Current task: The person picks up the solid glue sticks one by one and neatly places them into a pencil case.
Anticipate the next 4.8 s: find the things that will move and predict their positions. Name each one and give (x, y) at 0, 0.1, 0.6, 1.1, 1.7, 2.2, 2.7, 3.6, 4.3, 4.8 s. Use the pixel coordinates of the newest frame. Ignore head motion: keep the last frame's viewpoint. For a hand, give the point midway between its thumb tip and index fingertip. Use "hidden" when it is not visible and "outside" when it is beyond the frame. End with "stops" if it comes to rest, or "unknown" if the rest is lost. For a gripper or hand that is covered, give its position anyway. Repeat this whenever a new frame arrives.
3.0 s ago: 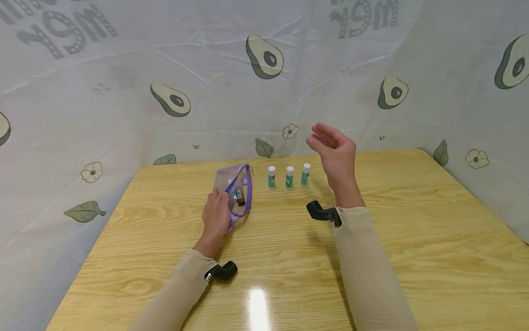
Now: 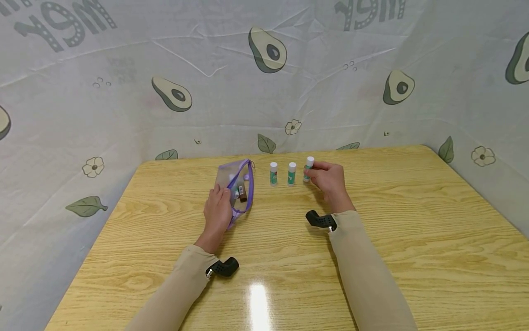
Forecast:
green glue stick with white cap: (308, 169) (308, 168) (308, 163) (309, 157) (308, 151) (306, 143) (307, 138) (301, 138) (293, 138) (285, 138)
right hand: (312, 166) (312, 165) (312, 160) (311, 156) (312, 149) (309, 141) (309, 136) (303, 137) (296, 136) (289, 137)

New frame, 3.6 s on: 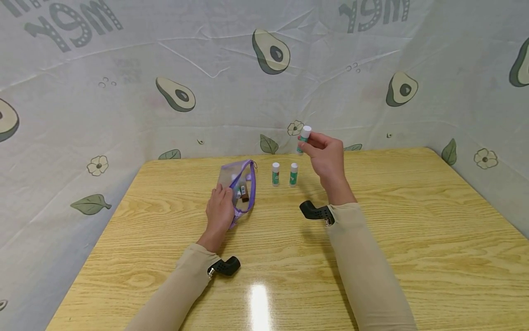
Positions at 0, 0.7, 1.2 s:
green glue stick with white cap: (303, 140) (295, 139) (288, 140)
right hand: (306, 138) (298, 137) (291, 138)

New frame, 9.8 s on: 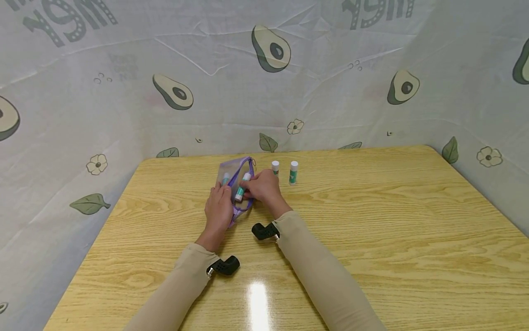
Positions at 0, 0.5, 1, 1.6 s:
right hand: (248, 186) (249, 183) (250, 169) (246, 151)

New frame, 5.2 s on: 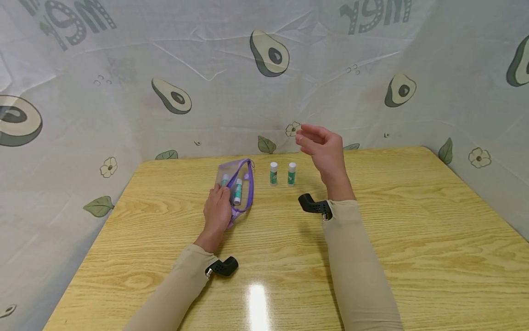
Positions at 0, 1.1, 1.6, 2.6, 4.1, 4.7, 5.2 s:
green glue stick with white cap: (292, 175) (292, 175) (292, 175) (292, 174) (293, 166) (293, 157) (294, 151)
right hand: (304, 131) (294, 153) (293, 159) (292, 164) (293, 161) (294, 150) (295, 144)

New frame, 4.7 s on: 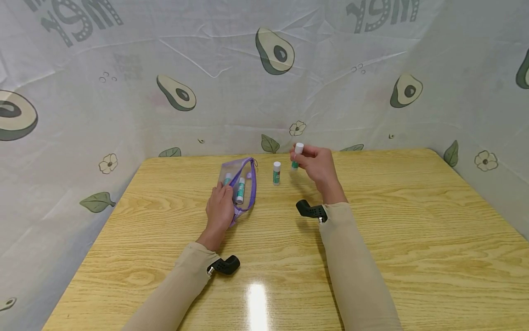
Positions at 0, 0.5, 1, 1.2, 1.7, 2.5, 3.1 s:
green glue stick with white cap: (297, 156) (298, 150) (298, 146) (297, 146) (294, 146) (282, 147) (268, 150)
right hand: (298, 150) (299, 143) (298, 139) (298, 138) (296, 138) (283, 140) (269, 142)

